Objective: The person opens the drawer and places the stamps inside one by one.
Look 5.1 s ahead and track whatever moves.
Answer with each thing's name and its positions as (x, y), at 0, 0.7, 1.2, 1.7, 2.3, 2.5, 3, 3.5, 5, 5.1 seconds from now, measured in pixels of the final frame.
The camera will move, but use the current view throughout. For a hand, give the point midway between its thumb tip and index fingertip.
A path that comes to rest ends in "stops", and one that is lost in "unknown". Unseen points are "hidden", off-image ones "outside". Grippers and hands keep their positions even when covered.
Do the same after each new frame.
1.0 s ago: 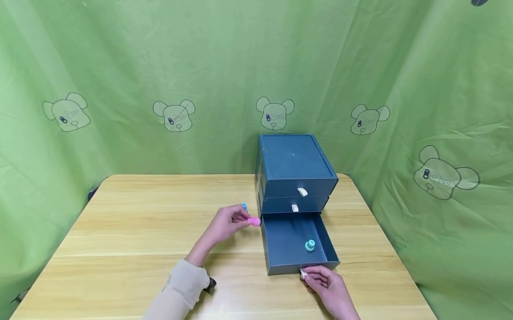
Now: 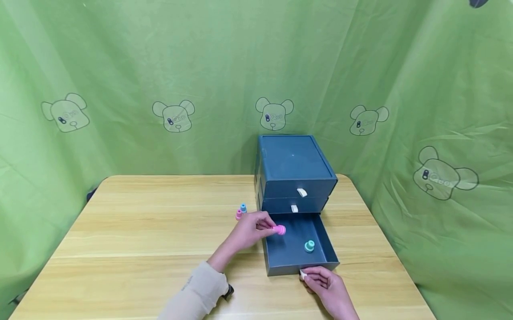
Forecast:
pink stamp: (280, 229) (297, 234) (300, 235) (298, 239) stops
left hand: (288, 229) (307, 234) (310, 235) (310, 236) (310, 236) (309, 235) (281, 218) (256, 207) (253, 212) (253, 212)

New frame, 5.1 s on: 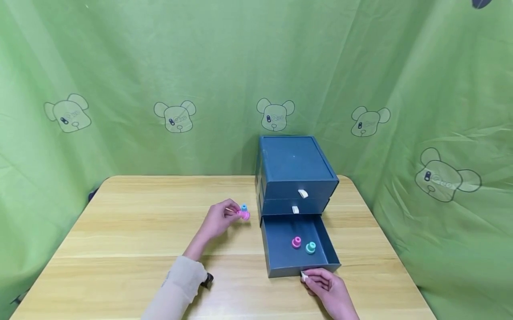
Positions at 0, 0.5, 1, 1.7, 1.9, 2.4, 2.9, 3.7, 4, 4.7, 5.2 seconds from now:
pink stamp: (244, 215) (249, 216) (260, 220) (281, 228) (287, 229) (294, 231) (292, 233) (289, 236) stops
left hand: (254, 213) (259, 214) (268, 218) (290, 225) (296, 227) (304, 228) (303, 230) (303, 231) (303, 230) (280, 219) (260, 204)

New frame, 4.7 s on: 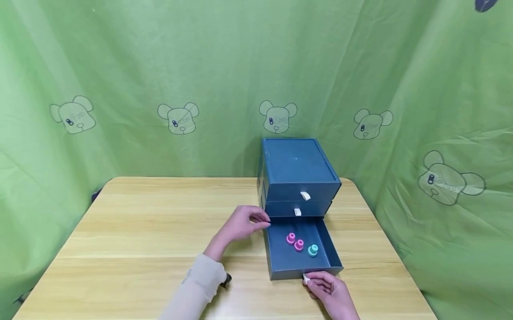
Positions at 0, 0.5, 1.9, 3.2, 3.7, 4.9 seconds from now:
blue stamp: (246, 211) (246, 211) (250, 213) (269, 228) (280, 237) (292, 251)
left hand: (282, 221) (262, 205) (261, 210) (278, 227) (290, 235) (304, 248)

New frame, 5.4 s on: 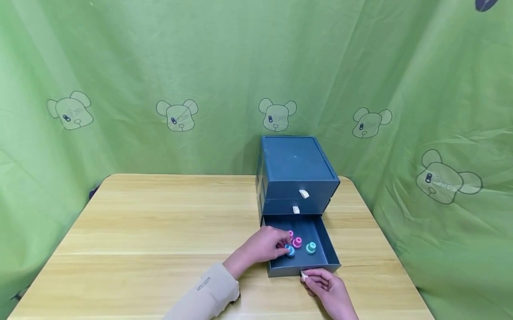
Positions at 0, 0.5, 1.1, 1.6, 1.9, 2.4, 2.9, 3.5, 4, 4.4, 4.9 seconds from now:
pink stamp: (297, 243) (297, 243) (297, 243) (297, 243) (297, 243) (297, 243) (297, 243) (297, 241) (296, 238) (295, 235) (294, 230)
pink stamp: (290, 235) (290, 235) (290, 235) (290, 235) (290, 235) (290, 235) (290, 235) (289, 234) (288, 232) (287, 229) (286, 224)
blue stamp: (289, 251) (288, 252) (288, 252) (288, 252) (288, 252) (288, 252) (288, 252) (286, 250) (286, 247) (285, 244) (285, 238)
dark blue drawer with white pull tab: (299, 246) (299, 246) (299, 246) (299, 246) (299, 246) (299, 246) (299, 247) (298, 245) (298, 243) (297, 239) (296, 236)
left hand: (303, 247) (304, 246) (309, 236) (294, 184) (288, 175) stops
right hand: (316, 273) (316, 273) (316, 273) (316, 274) (317, 274) (316, 274) (316, 273) (315, 269) (315, 266) (314, 263) (312, 257)

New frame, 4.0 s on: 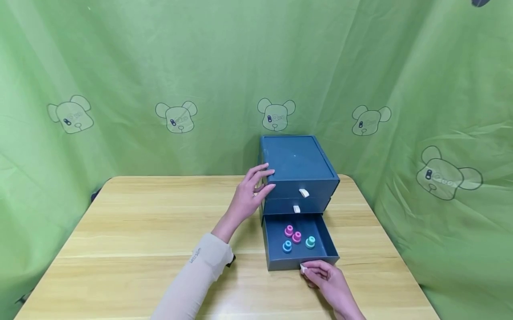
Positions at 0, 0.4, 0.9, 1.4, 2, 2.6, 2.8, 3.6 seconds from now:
pink stamp: (297, 237) (296, 234) (294, 230) (293, 223) (291, 217) hidden hidden hidden
pink stamp: (289, 231) (288, 228) (287, 223) (285, 218) (284, 216) hidden hidden hidden
blue stamp: (287, 246) (286, 243) (286, 238) (283, 231) (282, 224) (280, 218) hidden hidden
dark blue drawer with white pull tab: (299, 242) (298, 239) (297, 235) (296, 231) (295, 227) (293, 225) (292, 224) (291, 220)
right hand: (317, 265) (315, 261) (314, 256) (311, 249) (308, 239) (306, 231) (305, 229) (304, 223)

